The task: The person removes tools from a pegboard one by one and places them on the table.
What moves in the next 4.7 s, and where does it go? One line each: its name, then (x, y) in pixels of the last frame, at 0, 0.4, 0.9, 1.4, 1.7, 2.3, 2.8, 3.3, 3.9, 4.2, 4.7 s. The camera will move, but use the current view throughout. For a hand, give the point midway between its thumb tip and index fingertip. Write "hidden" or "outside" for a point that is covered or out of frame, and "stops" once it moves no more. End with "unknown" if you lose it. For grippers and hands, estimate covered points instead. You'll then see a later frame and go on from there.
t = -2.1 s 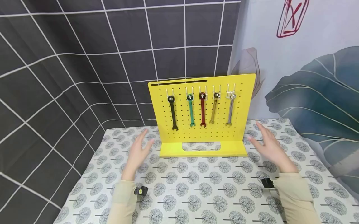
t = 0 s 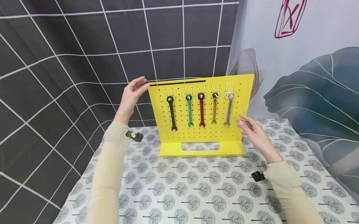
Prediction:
left hand: (148, 81) (156, 83) stops
right hand: (244, 119) (244, 120) (244, 120) (241, 123) (242, 124) (241, 124) (240, 117) (237, 113) (235, 110) (232, 109) (228, 110)

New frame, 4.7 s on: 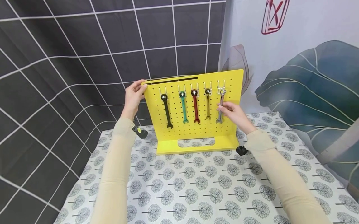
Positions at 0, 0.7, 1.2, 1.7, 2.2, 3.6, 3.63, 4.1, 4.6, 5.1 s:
silver wrench: (220, 108) (223, 110) (227, 110) (237, 108) (247, 114) (253, 142) (253, 142) (253, 145) (254, 147) (253, 151)
right hand: (221, 106) (223, 108) (228, 107) (237, 105) (247, 110) (254, 135) (254, 135) (254, 138) (254, 141) (254, 146)

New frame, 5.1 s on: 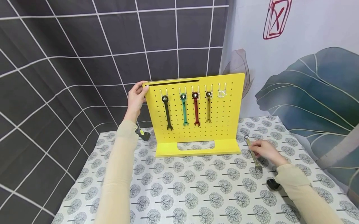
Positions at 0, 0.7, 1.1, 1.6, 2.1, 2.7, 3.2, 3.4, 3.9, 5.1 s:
right hand: (253, 148) (252, 151) (253, 150) (253, 151) (254, 151) (254, 150) (252, 147) (250, 144) (247, 140) (244, 133)

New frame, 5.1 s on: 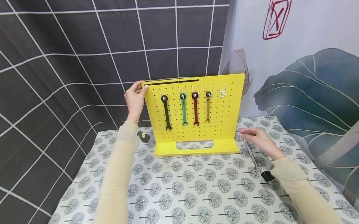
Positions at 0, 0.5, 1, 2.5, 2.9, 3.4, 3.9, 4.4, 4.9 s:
right hand: (243, 133) (240, 127) (237, 120) (220, 110) (216, 109) (212, 107) (208, 109) (209, 111) (209, 113)

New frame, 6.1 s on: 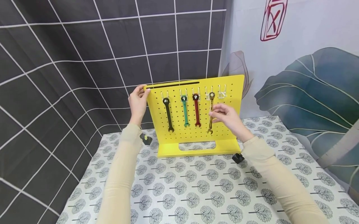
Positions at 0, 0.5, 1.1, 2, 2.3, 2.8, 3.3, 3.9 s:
gold wrench: (211, 114) (216, 112) (236, 110) (253, 118) (255, 124) (261, 132) (264, 140) (264, 145)
right hand: (213, 112) (219, 110) (237, 108) (255, 116) (257, 122) (263, 130) (267, 136) (266, 141)

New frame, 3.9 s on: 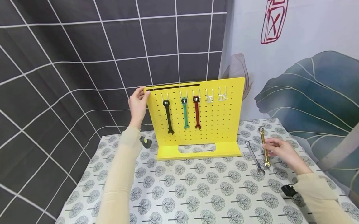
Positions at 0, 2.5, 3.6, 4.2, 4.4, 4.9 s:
gold wrench: (264, 147) hidden (260, 156) stops

